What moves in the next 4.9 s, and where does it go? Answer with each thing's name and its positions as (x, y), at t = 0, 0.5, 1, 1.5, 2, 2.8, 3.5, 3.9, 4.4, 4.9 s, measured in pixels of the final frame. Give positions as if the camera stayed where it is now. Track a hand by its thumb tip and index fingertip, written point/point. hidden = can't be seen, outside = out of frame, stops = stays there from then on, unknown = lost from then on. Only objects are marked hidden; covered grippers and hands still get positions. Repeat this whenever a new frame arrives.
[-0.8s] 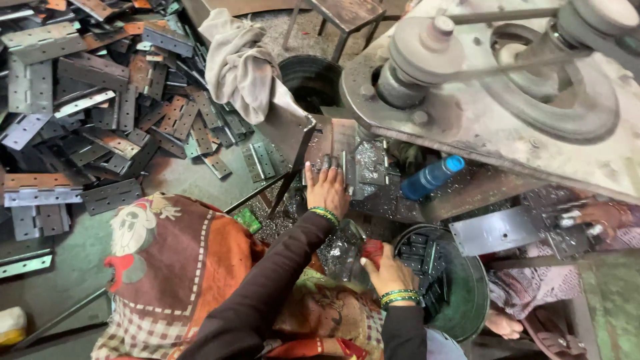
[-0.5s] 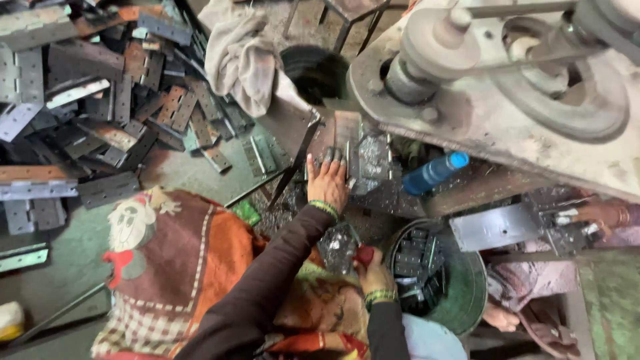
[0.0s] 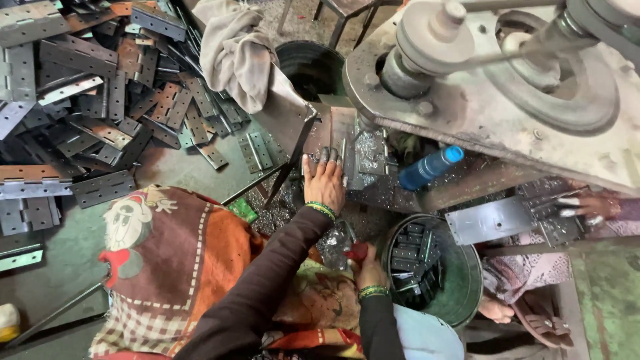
steel butt hinge: (334, 161) (335, 151) (335, 144) (335, 138) (334, 130) (343, 160) stops
machine lever with red knob: (358, 252) (368, 242) (370, 237) (365, 244) (359, 252) (347, 246) (364, 240) (359, 249) (361, 249) (365, 245)
left hand: (339, 182)/(337, 161) (338, 168)/(339, 149) (339, 164)/(338, 143) (335, 154)/(337, 136) (341, 154)/(337, 130) (339, 173)/(339, 157) (343, 182)/(331, 162) (343, 179)/(334, 162) (337, 180)/(333, 163) (334, 181)/(334, 165)
right hand: (354, 256)/(373, 241) (360, 251)/(380, 236) (364, 250)/(382, 235) (359, 254)/(377, 237) (353, 260)/(370, 241) (341, 257)/(358, 242) (357, 252)/(375, 242) (352, 254)/(369, 244) (353, 253)/(370, 244) (359, 252)/(375, 239)

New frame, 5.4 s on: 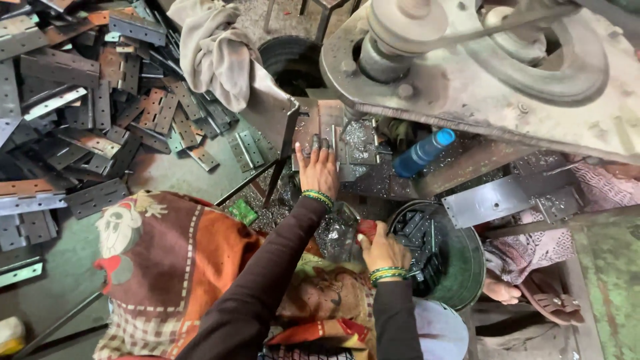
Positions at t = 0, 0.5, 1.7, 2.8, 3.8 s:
steel butt hinge: (331, 146) (333, 142) (331, 134) (312, 155) hidden
machine lever with red knob: (367, 230) (364, 237) (361, 240) (358, 241) (366, 247)
left hand: (329, 165)/(328, 149) (329, 172)/(328, 153) (326, 163)/(326, 141) (317, 173)/(322, 155) (249, 146)/(235, 140)
right hand: (361, 243)/(379, 228) (359, 248)/(377, 229) (355, 251)/(374, 230) (351, 251)/(369, 232) (359, 257)/(378, 237)

